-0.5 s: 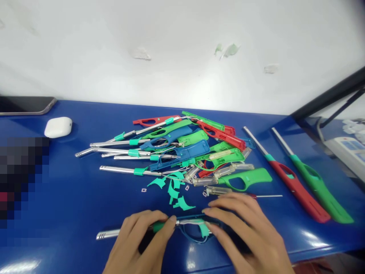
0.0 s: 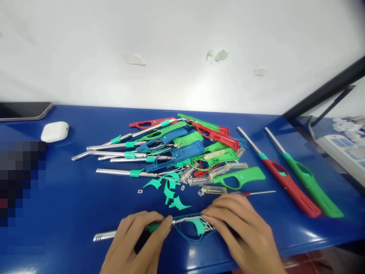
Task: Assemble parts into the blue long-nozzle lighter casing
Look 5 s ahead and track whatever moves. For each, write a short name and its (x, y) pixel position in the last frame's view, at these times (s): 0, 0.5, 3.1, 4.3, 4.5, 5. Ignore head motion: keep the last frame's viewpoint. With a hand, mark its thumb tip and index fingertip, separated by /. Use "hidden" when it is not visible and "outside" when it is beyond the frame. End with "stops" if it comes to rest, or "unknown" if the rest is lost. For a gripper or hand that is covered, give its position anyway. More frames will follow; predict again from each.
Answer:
blue lighter casing half: (197, 224) (197, 225) (204, 219) stops
metal nozzle tube with green collar: (113, 234) (113, 241) outside stops
clear plastic fuel tank: (214, 190) (214, 190) (212, 189) (225, 170) (203, 190) (195, 208)
small metal clip: (140, 191) (140, 191) hidden (154, 193) (162, 201) (177, 217)
right hand: (211, 218)/(204, 218) (208, 220)/(207, 223) (218, 195)/(210, 190) (221, 176)/(212, 167) (205, 189)/(193, 180) (185, 213)/(178, 216)

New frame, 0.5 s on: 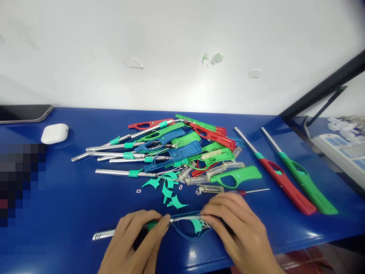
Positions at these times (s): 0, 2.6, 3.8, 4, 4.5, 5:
blue lighter casing half: (195, 223) (202, 217) stops
metal nozzle tube with green collar: (111, 234) outside stops
clear plastic fuel tank: (211, 189) (209, 188) (220, 168) (199, 188) (191, 204) (191, 204)
small metal clip: (139, 191) hidden (152, 191) (158, 198) (172, 213) (172, 219)
right hand: (205, 217)/(203, 220) (214, 193)/(207, 188) (217, 174)/(208, 166) (201, 187)/(190, 178) (182, 209)/(174, 212) (184, 208)/(172, 205)

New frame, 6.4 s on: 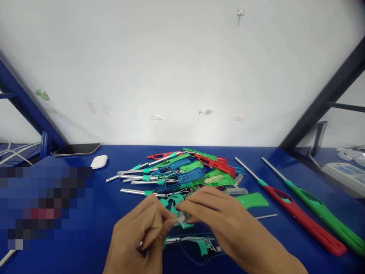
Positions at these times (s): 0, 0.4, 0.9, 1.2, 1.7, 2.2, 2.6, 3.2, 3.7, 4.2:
blue lighter casing half: (208, 245) (215, 241) (217, 244) stops
metal nozzle tube with green collar: (170, 241) (136, 243) (141, 242) stops
clear plastic fuel tank: (186, 218) (231, 204) (228, 235) (225, 237) (227, 238) (227, 239) (227, 239) (227, 240) (230, 240) (230, 239)
right hand: (203, 213)/(175, 215) (239, 206)/(222, 199) (226, 221)/(234, 243) (224, 229)/(224, 243) (226, 229)/(220, 239) (225, 231)/(219, 238) (225, 232)/(218, 240) (226, 233)/(219, 239) (220, 238)/(222, 241) (223, 233)/(227, 241)

